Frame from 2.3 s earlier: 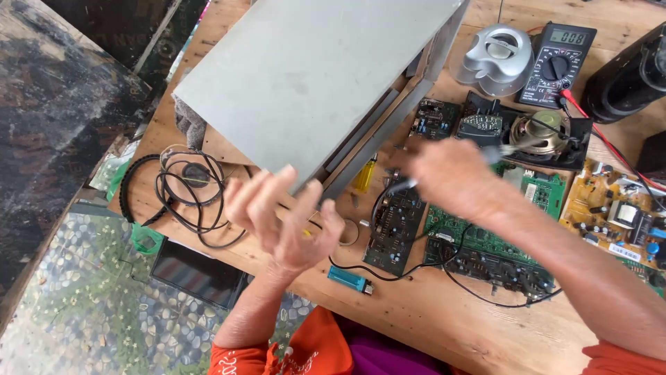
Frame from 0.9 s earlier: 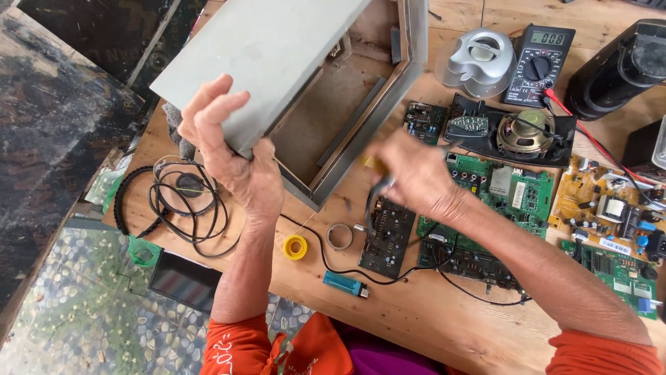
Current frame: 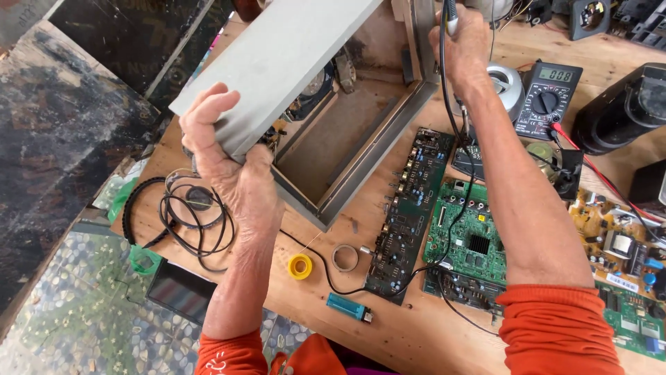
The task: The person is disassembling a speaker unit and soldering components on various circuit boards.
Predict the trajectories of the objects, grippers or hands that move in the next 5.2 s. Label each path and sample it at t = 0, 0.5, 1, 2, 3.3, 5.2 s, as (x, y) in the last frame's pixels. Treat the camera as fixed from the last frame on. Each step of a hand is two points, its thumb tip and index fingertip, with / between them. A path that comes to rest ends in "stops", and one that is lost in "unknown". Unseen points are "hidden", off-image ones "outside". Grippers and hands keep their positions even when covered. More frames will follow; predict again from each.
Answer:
grey wooden speaker cabinet: (317, 94) (328, 124) (332, 122) (317, 109) (311, 127) (311, 127)
grey and white corded soldering iron: (454, 21) (484, 36) (520, 54) (458, 12) (411, 204) (638, 356)
yellow lighter: hidden hidden hidden (434, 5) hidden (360, 202)
left hand: (259, 162)/(236, 102) (228, 167)/(193, 114) (214, 152)/(191, 101) (201, 136)/(185, 110) (341, 267)/(336, 249) (481, 325)/(484, 329)
right hand: (440, 27)/(436, 20) (462, 30)/(455, 39) (470, 29)/(474, 26) (425, 24)/(418, 30) (367, 210)/(360, 217) outside

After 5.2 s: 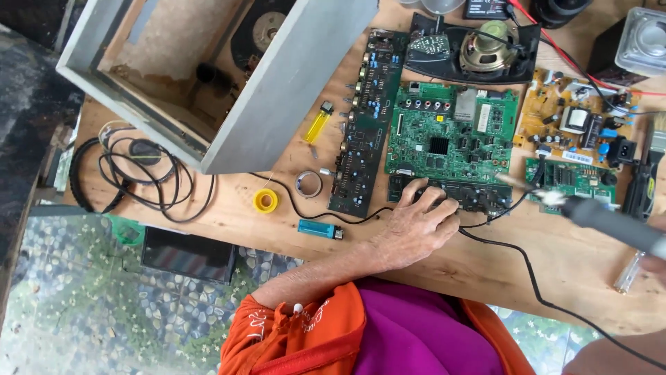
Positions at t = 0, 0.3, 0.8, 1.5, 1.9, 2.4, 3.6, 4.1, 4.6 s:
grey and white corded soldering iron: (595, 216) (588, 198) outside outside outside outside (605, 255) (596, 258) (576, 260)
teal lighter: (319, 229) (319, 229) (333, 231) (352, 234) (356, 235) (351, 236) (351, 236) (349, 237) (345, 230)
left hand: (449, 214)/(451, 217) (426, 220)/(452, 221) (405, 200)/(415, 195) (352, 205)/(367, 200) (354, 206)/(360, 204) (465, 260)/(467, 243) (437, 239)/(436, 248) (442, 252)/(429, 255) (437, 263)/(429, 257)
right hand: (620, 249)/(626, 214) (561, 203)/(573, 187) outside outside outside outside (593, 240)/(610, 243) (585, 244)/(594, 250) (572, 250)/(577, 250)

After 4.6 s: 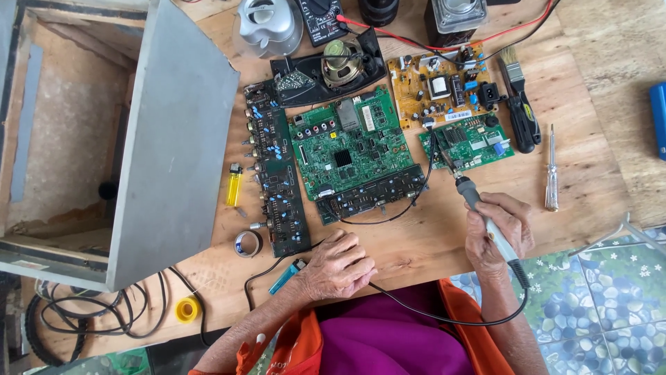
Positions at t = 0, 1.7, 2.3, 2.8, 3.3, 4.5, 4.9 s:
grey and white corded soldering iron: (482, 214) (487, 201) (483, 199) (482, 196) (493, 191) (385, 127) (376, 132)
right hand: (473, 207)/(480, 204) (471, 191)/(486, 193) (468, 189)/(481, 193) (467, 187)/(481, 192) (476, 178)/(491, 185) (366, 133)/(369, 118) (360, 139)/(362, 123)

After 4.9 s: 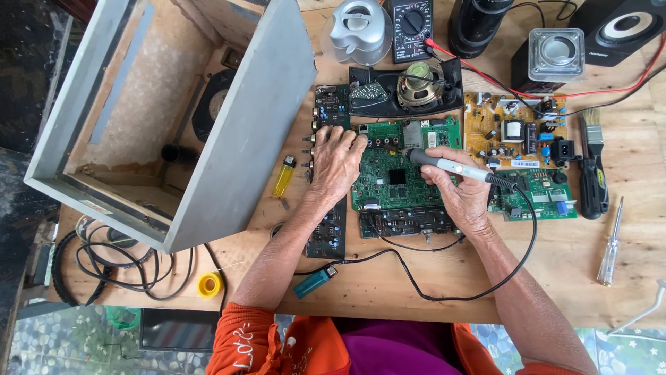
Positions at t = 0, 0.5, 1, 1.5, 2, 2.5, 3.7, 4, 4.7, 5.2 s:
grey and white corded soldering iron: (442, 164) (440, 163) (483, 171) (508, 176) (510, 173) (506, 171) (480, 171) (486, 162) (471, 167) (468, 166)
left hand: (357, 146)/(361, 142) (358, 146)/(363, 140) (392, 239)/(386, 210) (375, 239)/(373, 209) (372, 232)/(372, 207) (370, 237)/(373, 213) outside (407, 323)/(415, 328) (345, 227)/(340, 202) (342, 224)/(338, 203)
right hand: (424, 166)/(430, 152) (423, 165)/(427, 151) (460, 164)/(462, 153) (498, 170)/(492, 162) (499, 167)/(496, 159) (499, 165)/(495, 158) (471, 168)/(474, 158) (468, 158)/(480, 148) (451, 162)/(464, 153) (451, 163)/(461, 154)

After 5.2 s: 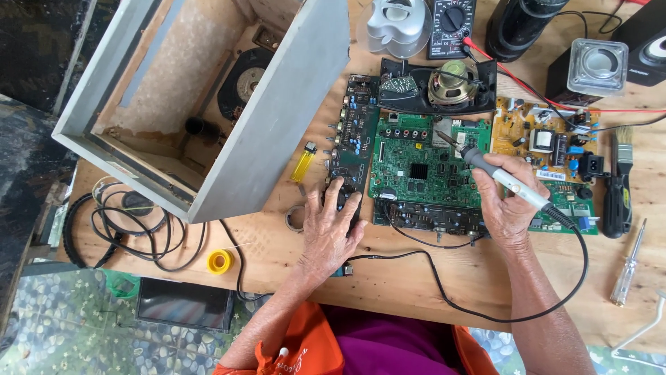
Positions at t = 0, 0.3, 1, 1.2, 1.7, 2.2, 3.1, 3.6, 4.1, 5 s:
grey and white corded soldering iron: (495, 172) (494, 172) (486, 148) (480, 121) (472, 105) (472, 107) (466, 111) (460, 113) (458, 114) (452, 115)
left hand: (359, 218)/(358, 196) (363, 216)/(359, 195) (365, 187)/(356, 158) (369, 188)/(360, 160) (368, 182)/(358, 159) (366, 177)/(357, 152) stops
right hand: (478, 168)/(490, 159) (478, 169)/(487, 159) (468, 144)/(479, 131) (456, 116)/(465, 101) (455, 101)/(464, 91) (454, 103)/(462, 92) (448, 107)/(457, 94) (439, 111)/(448, 97) (436, 113)/(445, 98) (431, 115)/(439, 98)

